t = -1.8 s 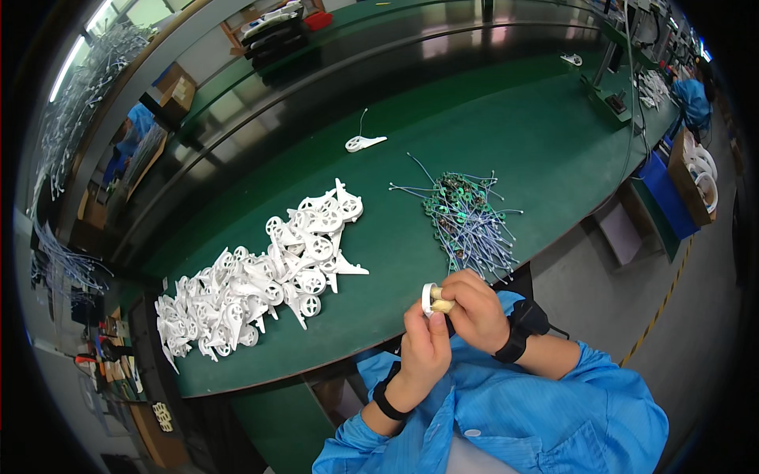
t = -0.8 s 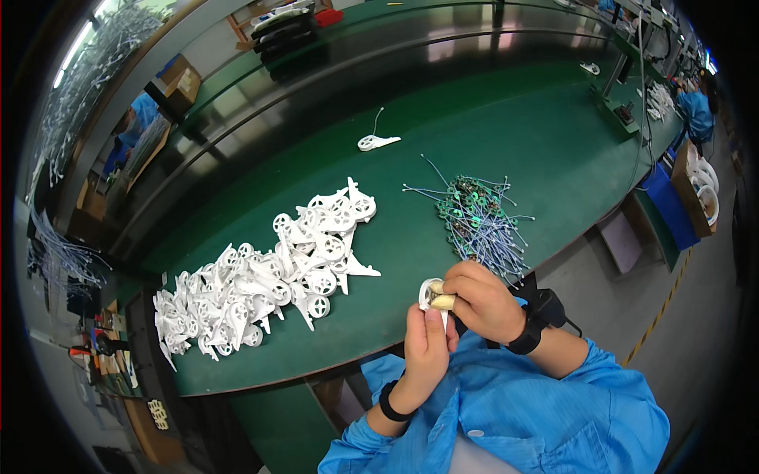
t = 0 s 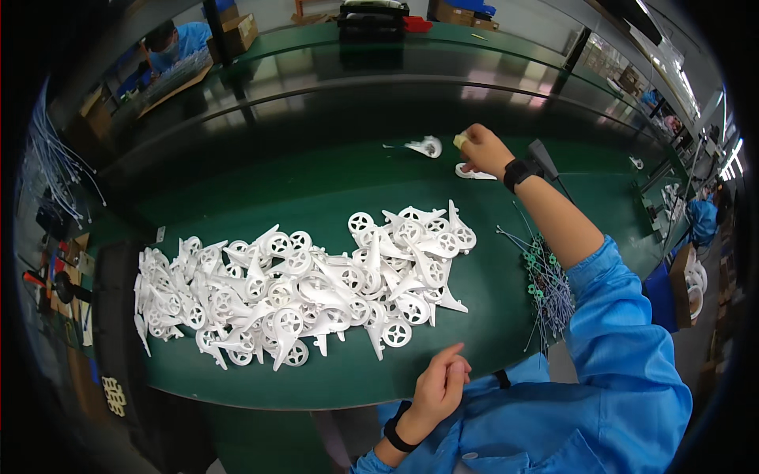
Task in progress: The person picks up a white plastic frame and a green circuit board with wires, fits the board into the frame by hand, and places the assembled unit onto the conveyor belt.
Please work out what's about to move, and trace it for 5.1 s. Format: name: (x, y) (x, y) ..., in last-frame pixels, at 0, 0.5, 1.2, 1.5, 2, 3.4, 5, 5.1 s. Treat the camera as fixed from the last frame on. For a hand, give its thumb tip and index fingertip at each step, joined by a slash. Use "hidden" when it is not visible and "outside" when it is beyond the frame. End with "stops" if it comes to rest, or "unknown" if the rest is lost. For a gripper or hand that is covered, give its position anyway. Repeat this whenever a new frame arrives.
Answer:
white plastic frame: hidden hidden (487, 270) (483, 273) (466, 267) (517, 342) (542, 370) (542, 368)
green circuit board with wires: hidden hidden hidden hidden (561, 275) (576, 320) (538, 370) (534, 367)
left hand: (458, 364)/(459, 343) (459, 358)/(463, 347) (479, 338)/(483, 320) (483, 326)/(494, 297) (459, 301)/(466, 282) (506, 364)/(499, 323) (537, 387)/(520, 338) (537, 387)/(523, 339)
right hand: (459, 141)/(462, 145) (473, 224)/(458, 205) (496, 285)/(493, 265) (551, 268)/(549, 257) (565, 284)/(562, 269) (575, 330)/(583, 313) (543, 376)/(546, 364) (539, 376)/(542, 362)

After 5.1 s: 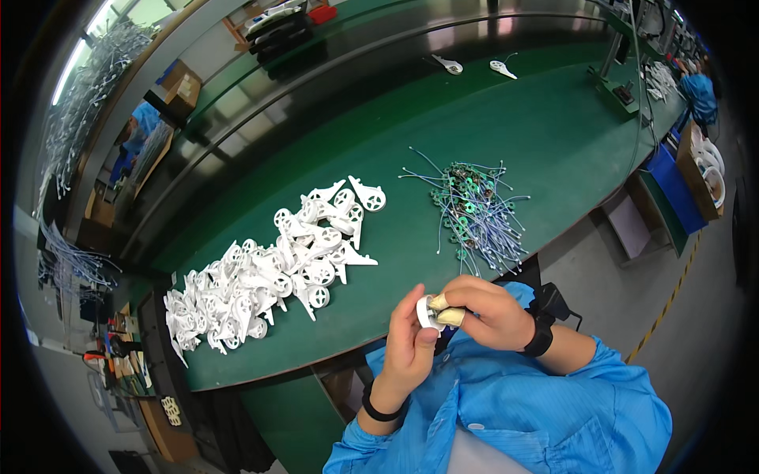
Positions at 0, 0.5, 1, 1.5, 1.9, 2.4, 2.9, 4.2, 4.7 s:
white plastic frame: (428, 313) (428, 297) (435, 296) (439, 304) (446, 304) (444, 308) (438, 306) (360, 274) (377, 71)
green circuit board with wires: (434, 312) (436, 301) (438, 302) (434, 304) (441, 308) (436, 310) (428, 306) (418, 264) hidden
left hand: (431, 333)/(415, 283) (436, 319)/(421, 276) (443, 319)/(426, 278) (423, 323)/(426, 282) (444, 330)/(432, 284) (438, 325)/(434, 285) (404, 314)/(433, 280) (395, 290)/(401, 269) (384, 231)/(381, 219)
right hand: (451, 320)/(439, 305) (452, 306)/(441, 292) (452, 302)/(445, 295) (451, 309)/(441, 294) (458, 313)/(449, 300) (455, 316)/(443, 305) (456, 309)/(445, 292) (425, 270)/(422, 255) (468, 147)/(468, 141)

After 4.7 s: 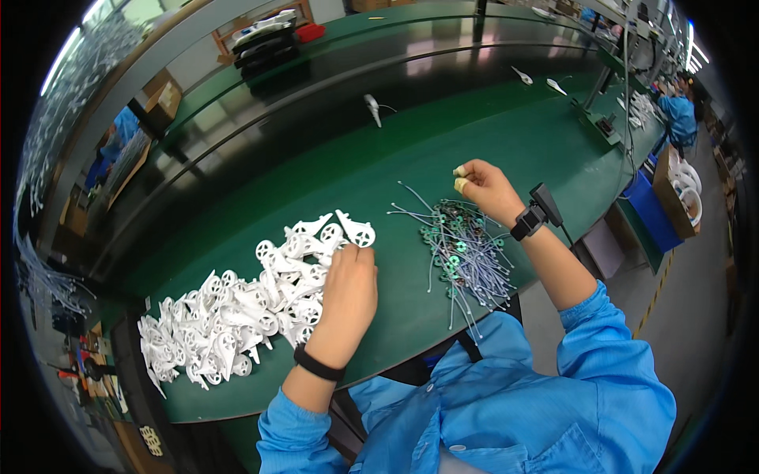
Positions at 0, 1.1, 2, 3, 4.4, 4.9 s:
white plastic frame: (358, 232) (397, 333) (421, 341) (447, 331) (430, 331) (444, 334)
green circuit board with wires: hidden (498, 211) (481, 315) (445, 328) (422, 323) (437, 327)
left hand: (372, 269)/(369, 257) (410, 333)/(390, 311) (434, 360)/(423, 318) (440, 346)/(432, 310) (404, 335)/(429, 322) (424, 336)/(438, 337)
right hand: (457, 183)/(457, 177) (501, 219)/(496, 200) (476, 318)/(486, 309) (453, 334)/(454, 318) (445, 331)/(437, 316) (448, 336)/(444, 324)

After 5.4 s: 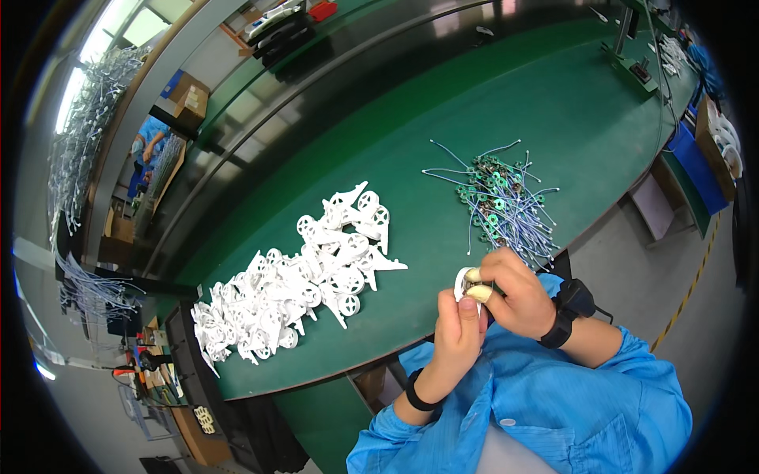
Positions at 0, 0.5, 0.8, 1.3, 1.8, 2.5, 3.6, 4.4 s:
white plastic frame: (465, 288) (437, 117) (537, 33) stops
green circuit board with wires: (470, 284) (441, 113) hidden hidden hidden hidden hidden hidden
white plastic frame: (379, 222) (379, 222) (379, 220) (382, 266) (432, 285) (464, 280) stops
green circuit board with wires: hidden hidden hidden (467, 195) (547, 203) (498, 280) (491, 279) (486, 281)
left hand: (464, 298)/(471, 300) (395, 244)/(360, 217) (383, 241)/(360, 218) (371, 264)/(363, 235) (406, 279)/(441, 261) (450, 292)/(457, 258) (467, 295)/(466, 261) (471, 291)/(468, 275)
right hand: (485, 290)/(480, 278) (451, 118)/(458, 111) (478, 166)/(477, 158) (463, 202)/(465, 194) (532, 217)/(520, 192) (483, 290)/(485, 268) (493, 289)/(484, 275) (484, 288)/(476, 278)

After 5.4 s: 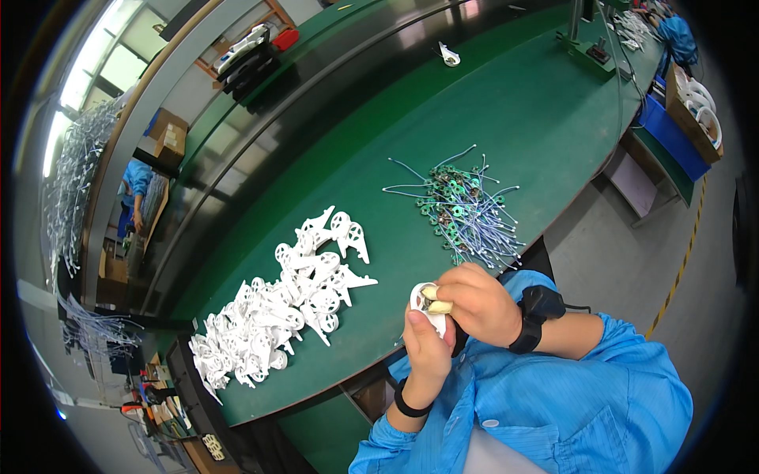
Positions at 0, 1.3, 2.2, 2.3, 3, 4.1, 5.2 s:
white plastic frame: (427, 303) (423, 306) (359, 163) stops
green circuit board with wires: (426, 299) (417, 300) (345, 147) stops
white plastic frame: (355, 236) (355, 236) (355, 236) (355, 236) (378, 240) (408, 287) (421, 292)
green circuit board with wires: hidden hidden hidden hidden (443, 211) (503, 208) hidden
white plastic frame: (340, 224) (340, 224) (340, 224) (340, 224) (375, 224) (375, 232) (375, 232)
left hand: (404, 311)/(442, 295) (395, 307)/(445, 303) (369, 283)/(367, 269) (369, 278)/(366, 267) (380, 256)/(373, 250) (422, 295)/(388, 275) (432, 319)/(412, 277)
right hand: (448, 305)/(436, 293) (445, 305)/(432, 294) (394, 163)/(399, 150) (401, 159)/(405, 148) (453, 217)/(443, 207) (509, 219)/(501, 198) (457, 347)/(447, 341)

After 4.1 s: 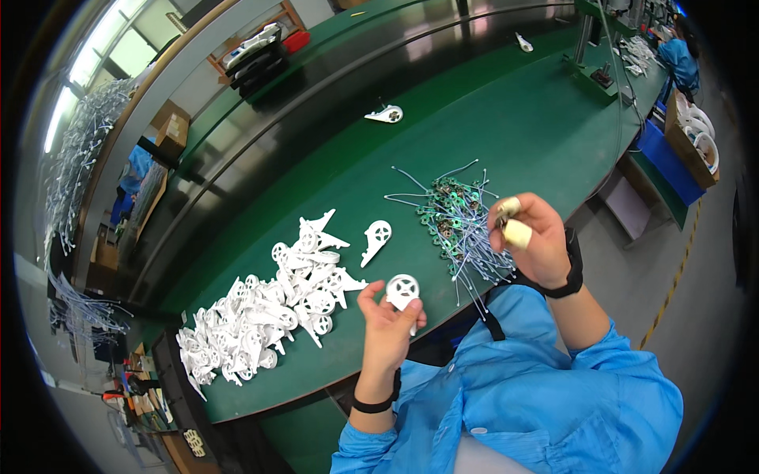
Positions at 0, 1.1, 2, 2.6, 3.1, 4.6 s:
white plastic frame: (403, 294) (416, 299) (411, 301) (414, 303) (419, 304) (424, 302)
green circuit board with wires: (502, 220) hidden hidden (447, 344) (441, 303) (429, 301)
left hand: (417, 303)/(384, 282) (426, 326)/(408, 284) (408, 315)/(409, 285) (390, 304)/(416, 293) (405, 314)/(411, 286) (428, 312)/(420, 287)
right hand: (507, 232)/(501, 211) (450, 354)/(441, 347) (450, 356)/(442, 349) (460, 353)/(452, 338) (451, 312)/(443, 290) (441, 307)/(435, 300)

